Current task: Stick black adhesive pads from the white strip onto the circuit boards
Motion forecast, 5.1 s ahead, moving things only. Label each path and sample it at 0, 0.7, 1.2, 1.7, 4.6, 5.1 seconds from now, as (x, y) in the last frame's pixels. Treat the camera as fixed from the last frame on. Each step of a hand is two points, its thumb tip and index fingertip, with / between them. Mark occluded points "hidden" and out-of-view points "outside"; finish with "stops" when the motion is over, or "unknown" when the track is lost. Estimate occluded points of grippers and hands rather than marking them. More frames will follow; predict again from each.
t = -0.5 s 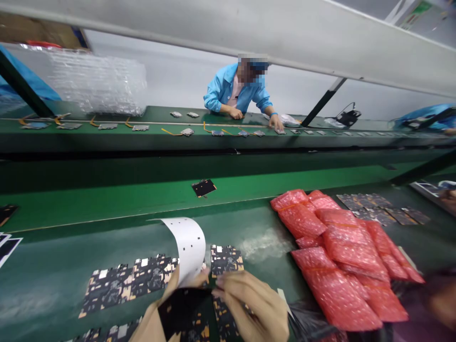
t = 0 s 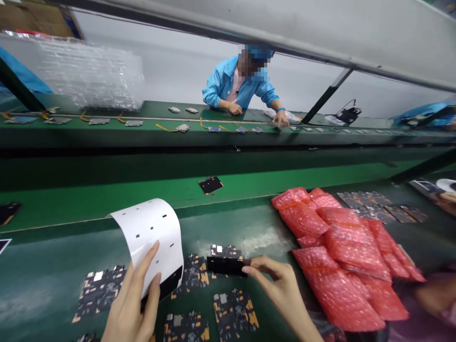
white backing strip: (153, 245) (153, 245) (154, 247) (154, 247) (172, 286) (181, 291)
black adhesive pad: (228, 266) (229, 263) (229, 264) (229, 264) (249, 215) (249, 215)
black adhesive pad: (167, 286) (167, 285) (167, 286) (167, 286) (216, 341) (265, 310)
right hand: (243, 265)/(250, 273) (240, 267)/(247, 271) (240, 264)/(246, 269) (240, 264)/(246, 269) outside unknown

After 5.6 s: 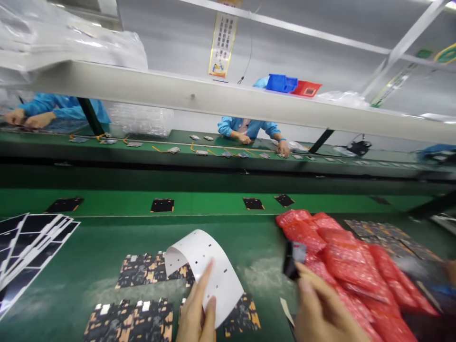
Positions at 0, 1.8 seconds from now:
white backing strip: (207, 269) (171, 269)
black adhesive pad: (294, 260) (241, 313)
left hand: (209, 291)/(206, 261) (180, 293)/(164, 268)
right hand: (294, 274)/(288, 268) (248, 309)/(260, 318)

